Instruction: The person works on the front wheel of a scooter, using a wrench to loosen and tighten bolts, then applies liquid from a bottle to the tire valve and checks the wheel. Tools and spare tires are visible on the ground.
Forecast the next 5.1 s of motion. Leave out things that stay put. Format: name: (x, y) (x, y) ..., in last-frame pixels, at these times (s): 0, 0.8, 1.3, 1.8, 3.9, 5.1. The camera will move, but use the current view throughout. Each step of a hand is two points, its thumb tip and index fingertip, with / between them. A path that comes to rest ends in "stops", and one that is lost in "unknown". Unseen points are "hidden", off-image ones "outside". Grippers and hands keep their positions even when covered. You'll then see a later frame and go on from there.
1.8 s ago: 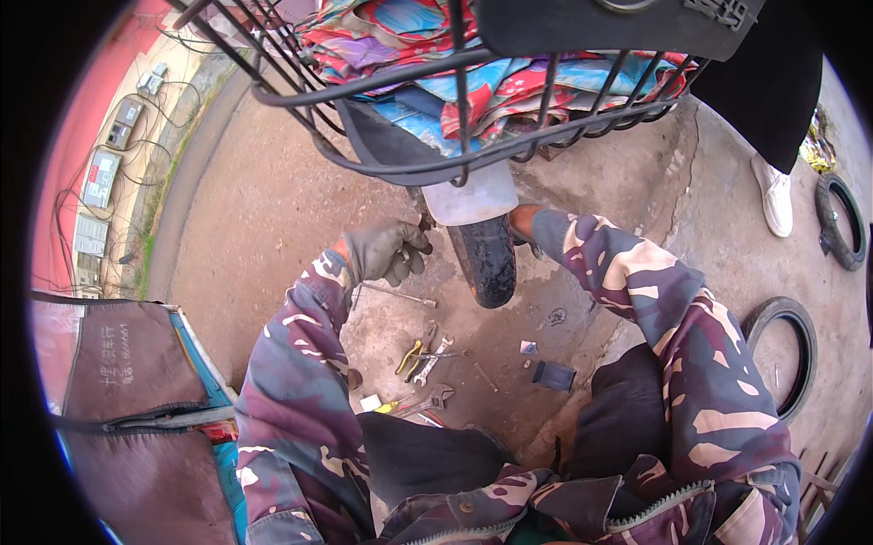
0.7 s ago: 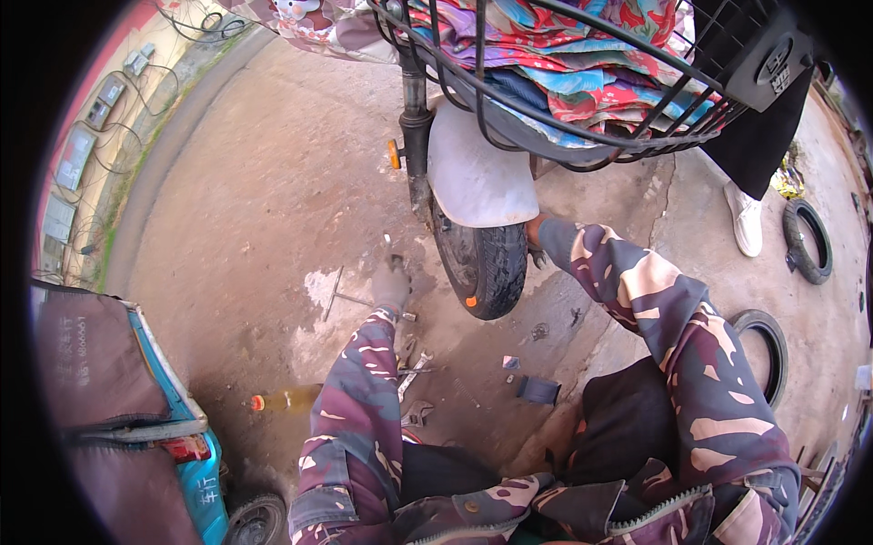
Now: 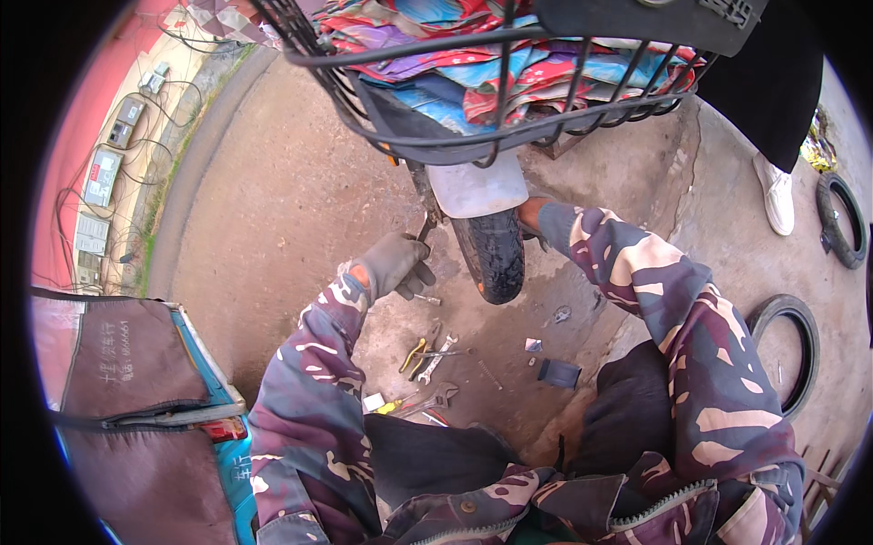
steel combination wrench: (424, 229) (447, 232) (416, 241) (426, 230) (436, 241) (435, 238)
left hand: (428, 250)/(431, 257) (454, 236)/(451, 229) (424, 258)/(427, 256) (427, 249)/(429, 250) (450, 260)/(449, 261) (443, 258)/(445, 255)
right hand: (506, 224)/(509, 221) (517, 217)/(517, 209) (513, 211)/(517, 203) (500, 223)/(509, 225) (505, 214)/(512, 207) unknown

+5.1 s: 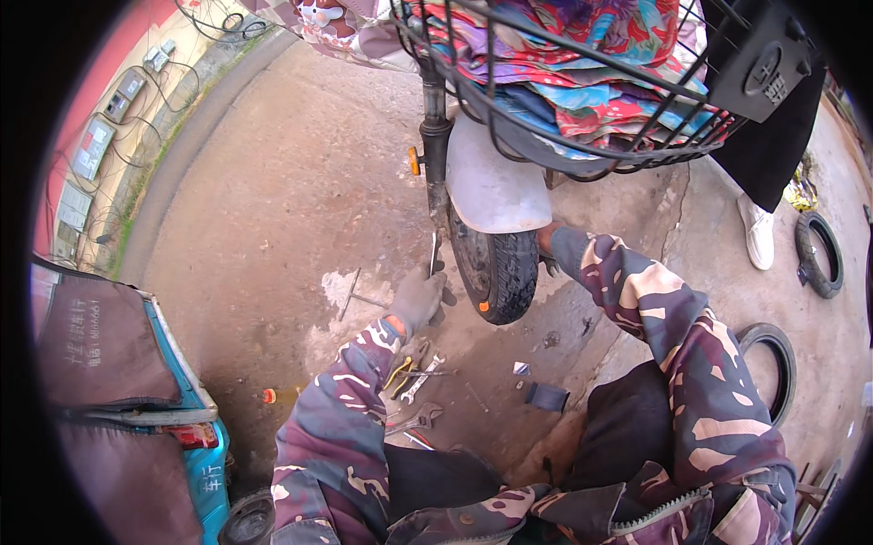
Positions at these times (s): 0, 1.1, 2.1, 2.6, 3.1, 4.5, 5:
steel combination wrench: (434, 255) (442, 260) (433, 242) (443, 236) (443, 246) (445, 248) (435, 250)
left hand: (442, 275)/(441, 274) (454, 265)/(449, 265) (438, 254)/(438, 263) (452, 248)/(455, 256) (462, 261)/(459, 269) (462, 266)/(449, 271) (455, 261)/(449, 270)

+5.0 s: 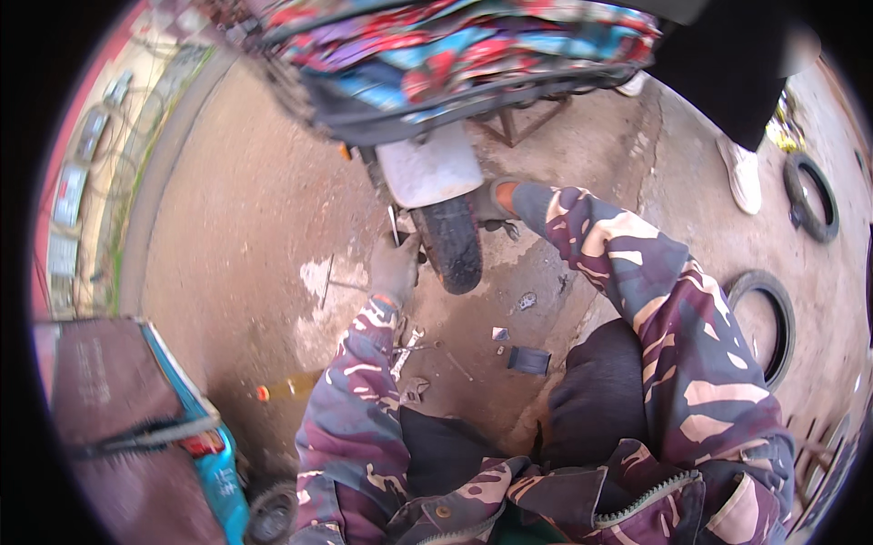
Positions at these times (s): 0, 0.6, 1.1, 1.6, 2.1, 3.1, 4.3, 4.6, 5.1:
steel combination wrench: (394, 226) (379, 241) (384, 238) (385, 242) (382, 242) (409, 221) (380, 260) (374, 269) (391, 280)
shiny open-end wrench: hidden (491, 205) (464, 206) (456, 206) (454, 209) hidden hidden (469, 318) (444, 336)
left hand: (416, 234)/(412, 244) (385, 253)/(385, 239) (395, 251)/(394, 232) (393, 254)/(392, 234) (393, 253)/(393, 235) (421, 223)/(413, 226) (397, 275)/(399, 278) (390, 286)/(393, 289) (392, 298)/(394, 299)
right hand: (461, 223)/(469, 222) (482, 228)/(476, 238) (470, 220)/(463, 221) (462, 220)/(461, 215) (460, 224)/(457, 224) (474, 220)/(471, 213) (509, 280)/(512, 288) (483, 342)/(484, 336) (501, 268)/(490, 234)

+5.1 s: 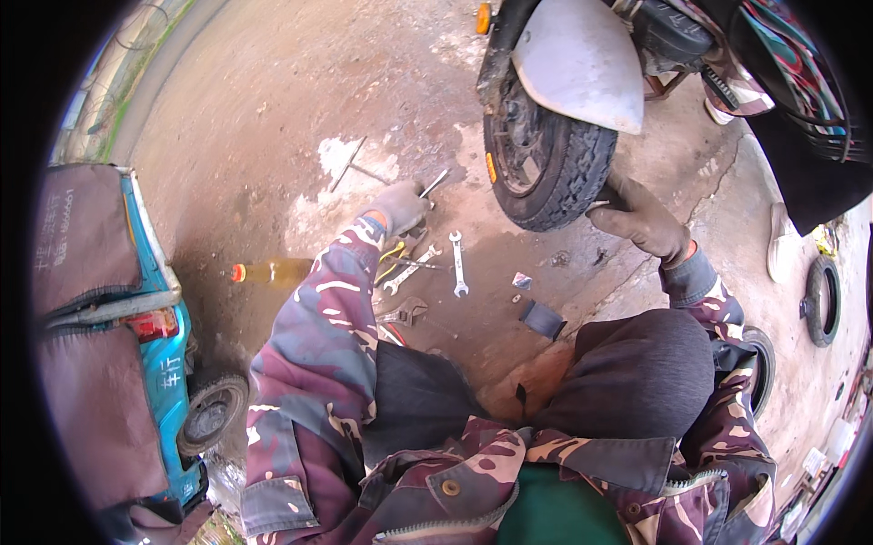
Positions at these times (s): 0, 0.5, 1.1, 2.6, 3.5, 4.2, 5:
steel combination wrench: (434, 184) (455, 224) (449, 258) stops
scooter front wheel: (546, 161) (540, 169) (474, 136) (465, 131) (458, 136) stops
left hand: (424, 203)/(424, 206) (442, 224)/(440, 215) (486, 131)/(431, 77) (484, 119)/(438, 62) (438, 184)/(406, 156) (477, 270)/(464, 257) (473, 268)/(465, 250)
right hand: (587, 218)/(575, 179) (537, 214)/(556, 173) (459, 208)/(475, 163) (493, 170)/(542, 134) (491, 175)/(543, 137) stops

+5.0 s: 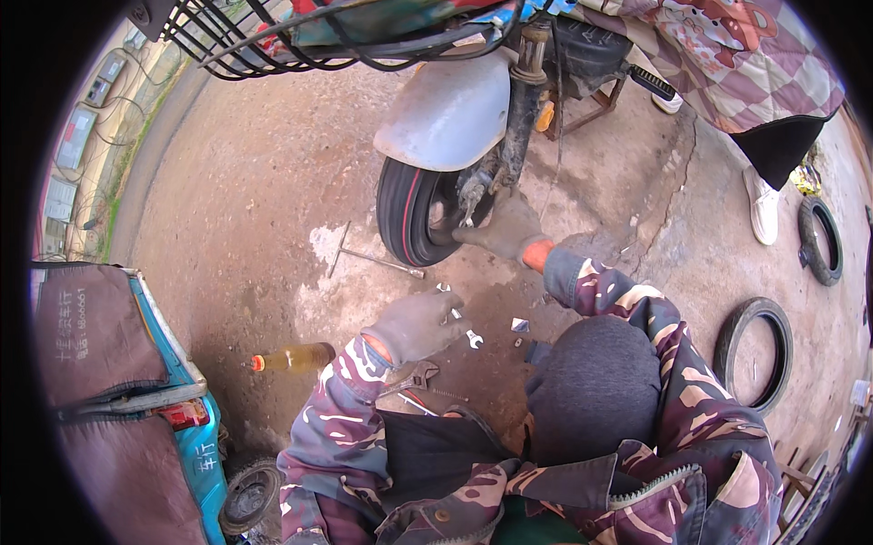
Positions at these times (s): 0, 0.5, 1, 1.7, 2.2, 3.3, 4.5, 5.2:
left hand: (464, 326)/(455, 311) (460, 320)/(452, 301) (446, 311)/(438, 292) (427, 248)/(390, 226) (474, 331)/(463, 313) (473, 327)/(462, 310) (455, 300)/(434, 296) (420, 222)/(382, 199)

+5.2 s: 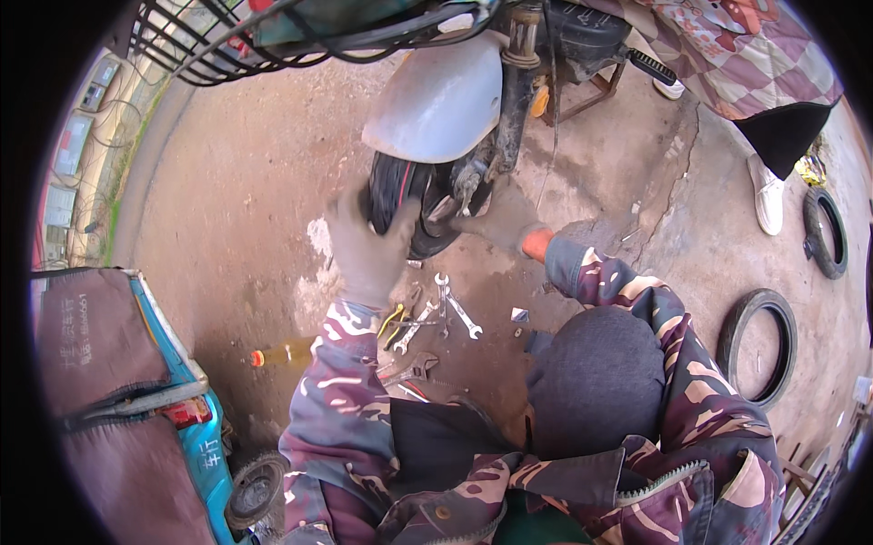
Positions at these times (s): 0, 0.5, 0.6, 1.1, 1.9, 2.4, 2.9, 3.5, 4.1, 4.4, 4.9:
thin brake cable: (555, 134) (555, 134) (555, 134) (555, 134) (555, 134) (555, 134) (547, 149) (514, 152) (514, 151) (512, 148) (514, 142)
left hand: (414, 213)/(374, 190) (473, 315)/(460, 304) (467, 316)/(455, 304) (460, 309)/(449, 292) (440, 279)/(431, 268) (431, 278)/(424, 264) (416, 268)/(411, 256) (409, 263)/(410, 258) stops
right hand: (459, 224)/(501, 181) (458, 224)/(502, 180) (459, 224)/(503, 180) (464, 217)/(502, 180) (462, 211)/(485, 199) (479, 222)/(487, 217) (529, 166)/(534, 166) (534, 124)/(529, 124) (536, 118)/(530, 122) (531, 116)/(526, 119) (532, 111)/(525, 114)

